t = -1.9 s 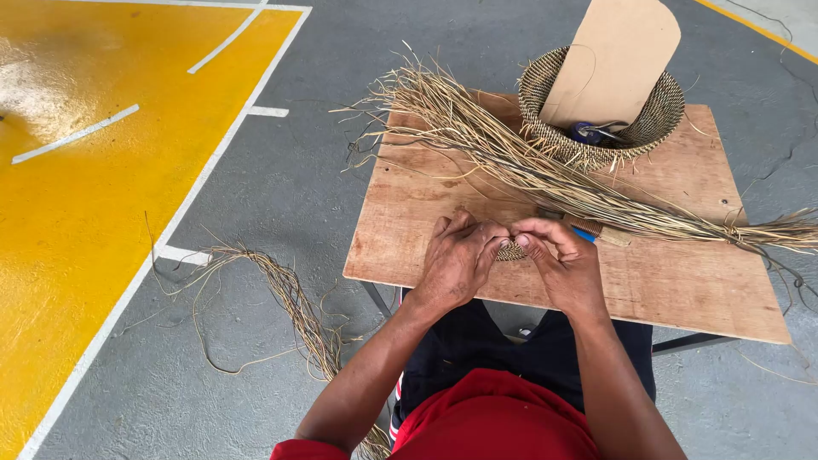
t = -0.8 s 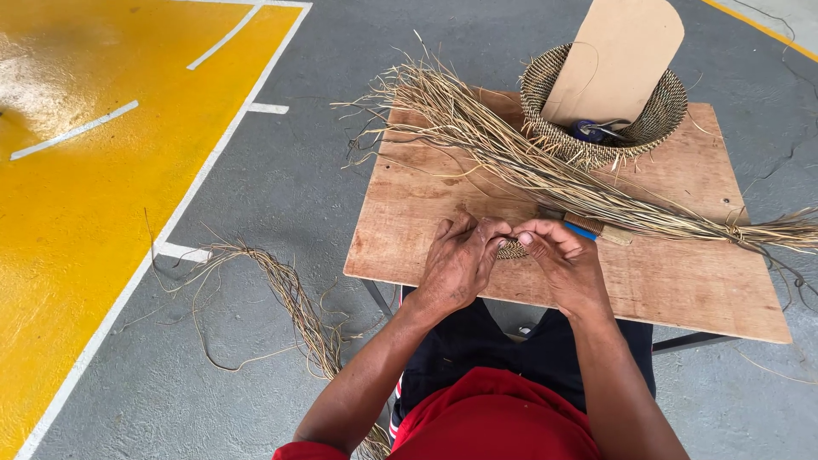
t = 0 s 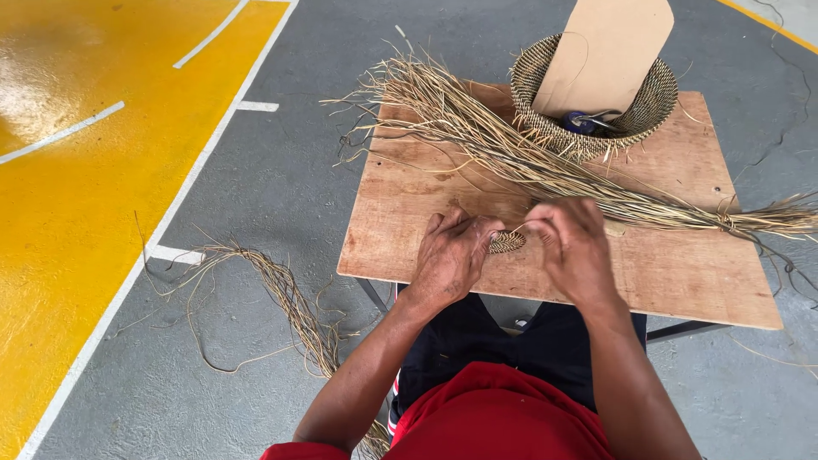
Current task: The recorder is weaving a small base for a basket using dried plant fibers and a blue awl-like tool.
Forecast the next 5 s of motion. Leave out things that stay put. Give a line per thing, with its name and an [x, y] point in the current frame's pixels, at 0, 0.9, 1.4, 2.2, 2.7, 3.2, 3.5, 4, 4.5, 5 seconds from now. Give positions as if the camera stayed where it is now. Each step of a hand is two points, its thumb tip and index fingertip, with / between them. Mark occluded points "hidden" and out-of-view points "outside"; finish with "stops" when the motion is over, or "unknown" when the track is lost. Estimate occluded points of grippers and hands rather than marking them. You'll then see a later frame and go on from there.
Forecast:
small oval woven basket base: [504, 241] [500, 234] [495, 242] [503, 245] [505, 246] [512, 249] [519, 248] [499, 231] stops
blue-handled awl: hidden [561, 240] [520, 251] [537, 243] [548, 252] [552, 231] [560, 221] [516, 279] [508, 283] [504, 284]
left hand: [491, 238]/[500, 224] [489, 226]/[491, 215] [487, 232]/[492, 223] [495, 238]/[490, 229] [501, 239]/[494, 219] [508, 256]/[516, 242] [519, 254]/[510, 235] [494, 229]/[488, 210] [497, 232]/[491, 216] [500, 239]/[496, 224]
right hand: [528, 225]/[529, 221] [538, 246]/[552, 225] [509, 231]/[508, 226] [506, 240]/[509, 227] [517, 244]/[516, 234] [527, 243]/[532, 244] [532, 225]/[536, 230] [508, 265]/[499, 271] [511, 261]/[488, 270] [508, 262]/[490, 279]

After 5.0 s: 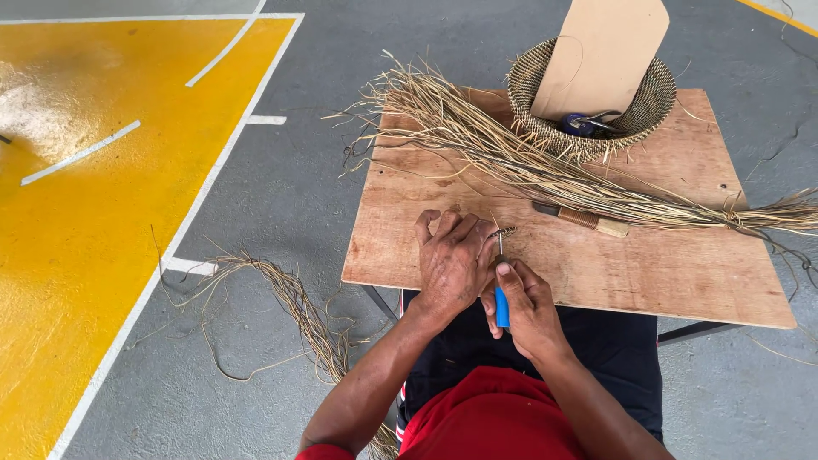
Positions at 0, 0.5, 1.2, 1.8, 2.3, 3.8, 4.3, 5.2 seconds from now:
small oval woven basket base: [497, 233] [462, 221] [452, 196] [450, 196] [438, 196] stops
blue-handled awl: [501, 286] [457, 262] [453, 244] stops
wooden-handled knife: [579, 218] [579, 218] [564, 223] [566, 213] [625, 243] [561, 201] [672, 202] [637, 277]
long single dried fiber strand: hidden hidden hidden hidden [586, 220] [479, 214] [508, 182] [483, 199]
left hand: [496, 242]/[491, 228] [451, 223]/[448, 214] [442, 214]/[446, 198] [448, 222]/[441, 198] [469, 242]/[462, 234] [427, 174]/[432, 182] [461, 138]/[468, 144] [437, 186]/[428, 191]
right hand: [505, 265]/[488, 282] [547, 235]/[549, 223] [568, 234]/[569, 221] [568, 216]/[573, 188] [606, 238]/[610, 228] [563, 214]/[564, 198] [623, 199]/[624, 200] [605, 278]/[601, 263]

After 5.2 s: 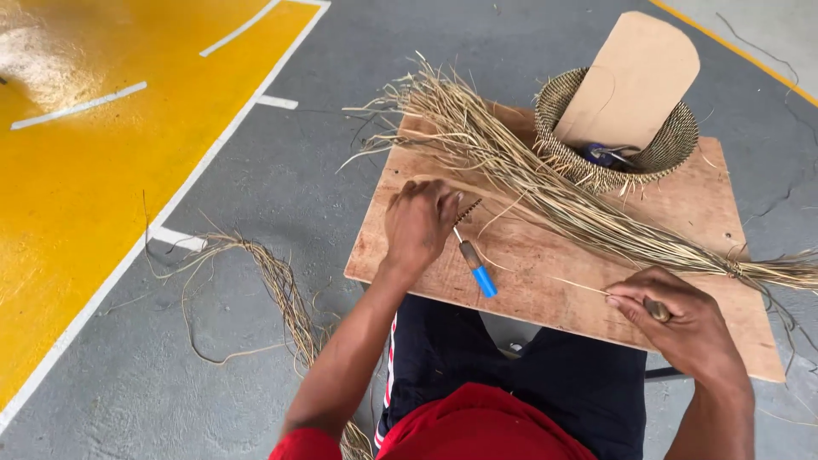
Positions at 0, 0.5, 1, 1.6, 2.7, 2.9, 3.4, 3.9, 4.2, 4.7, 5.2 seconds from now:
wooden-handled knife: [656, 309] [634, 322] [671, 279] [674, 256] [571, 304] [551, 320] [537, 317] [597, 297] [534, 319] [538, 320] [605, 305]
long single dried fiber strand: [504, 211] [518, 252] [418, 193] [272, 243] [514, 285] [520, 297] [529, 314] [515, 296] [529, 312] [529, 316] [517, 306]
left hand: [459, 193]/[448, 197] [497, 237]/[499, 234] [296, 157]/[293, 149] [78, 251]/[80, 256] [506, 285]/[512, 294] [510, 292]/[515, 309] [520, 308]/[522, 324] [503, 295]/[508, 311] [518, 304]/[521, 322] [519, 309]/[522, 328] [500, 305]/[506, 324]
right hand: [614, 304]/[611, 289] [604, 323]/[598, 308] [647, 274]/[649, 262] [649, 244]/[656, 245] [576, 302]/[563, 299] [560, 310]/[548, 290] [547, 315]/[553, 296] [605, 298]/[603, 277] [545, 322]/[540, 298] [553, 318]/[555, 299] [603, 296]/[604, 281]

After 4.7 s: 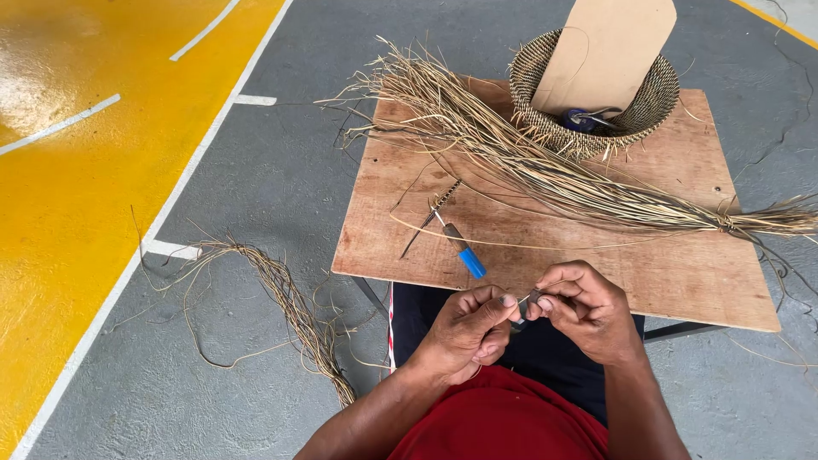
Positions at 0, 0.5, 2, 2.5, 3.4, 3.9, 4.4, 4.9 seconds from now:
wooden-handled knife: [528, 305] [594, 285] [548, 289] [551, 289] [549, 287] [536, 281] [567, 312] [550, 306]
long single dried fiber strand: [518, 303] [503, 295] [509, 302] [510, 306] [500, 305] [484, 271] [496, 295] [471, 289]
left hand: [506, 297]/[511, 317] [487, 295]/[494, 314] [500, 303]/[498, 319] [499, 306]/[499, 325] [487, 303]/[485, 324] [478, 277]/[478, 292] [492, 307]/[492, 315] [466, 296]/[465, 308]
right hand: [543, 303]/[543, 283] [592, 276]/[591, 260] [554, 291]/[553, 263] [556, 296]/[557, 277] [550, 294]/[554, 276] [530, 285]/[524, 251] [586, 263]/[570, 258] [526, 261]/[528, 267]

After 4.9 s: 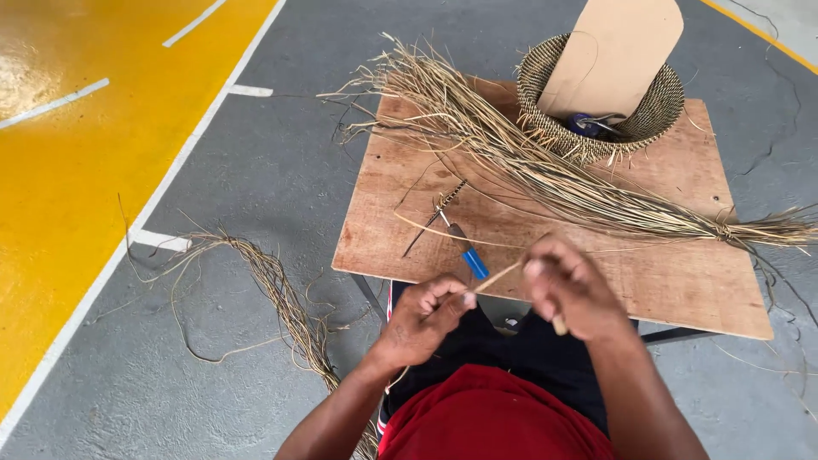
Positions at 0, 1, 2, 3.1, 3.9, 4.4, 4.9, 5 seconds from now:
small oval woven basket base: [451, 195] [451, 195] [465, 204] [455, 258] [478, 260] stops
blue-handled awl: [465, 247] [465, 247] [466, 256] hidden [496, 256] [490, 263] stops
wooden-handled knife: [556, 310] [564, 223] stops
long single dried fiber strand: [474, 291] [443, 265] [407, 235] [464, 206] [533, 217] [458, 232] [452, 275] [445, 264]
left hand: [470, 299]/[468, 310] [447, 260]/[436, 245] [452, 215]/[446, 198] [453, 243]/[447, 234] [475, 256]/[473, 244] stops
right hand: [529, 266]/[531, 272] [477, 278]/[470, 261] [465, 239]/[463, 238] [539, 211]/[530, 204] [509, 247]/[507, 242] [497, 239]/[500, 233] [493, 248]/[492, 237] [495, 246]/[491, 239]

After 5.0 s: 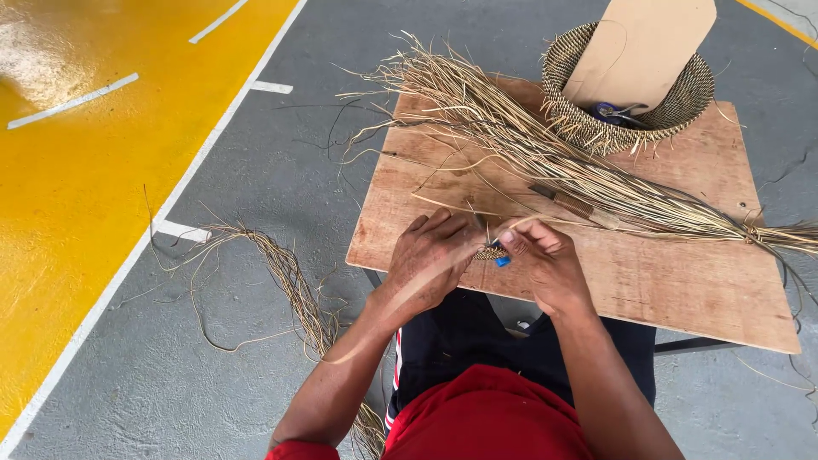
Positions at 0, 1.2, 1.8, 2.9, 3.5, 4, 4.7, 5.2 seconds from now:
small oval woven basket base: [486, 252] [448, 231] [414, 235] [492, 235] [491, 243] [502, 244] [493, 238] [503, 239]
blue-handled awl: [498, 254] [496, 265] [525, 220] [537, 237] [538, 248] [540, 227] [529, 249] [545, 275]
long single dried fiber strand: [454, 256] [511, 223] [463, 212] [502, 201] [508, 211] [524, 200] [515, 197] [522, 206]
left hand: [480, 252]/[479, 236] [438, 225]/[434, 213] [393, 229]/[391, 218] [484, 229]/[485, 218] [488, 239]/[489, 230] [502, 241]/[506, 233] [494, 224]/[496, 215] [506, 235]/[505, 231]
right hand: [504, 238]/[501, 232] [505, 281]/[502, 257] [505, 216]/[507, 205] [503, 236]/[505, 225] [506, 244]/[507, 237] [512, 237]/[513, 231] [505, 234]/[510, 224] [529, 260]/[524, 254]

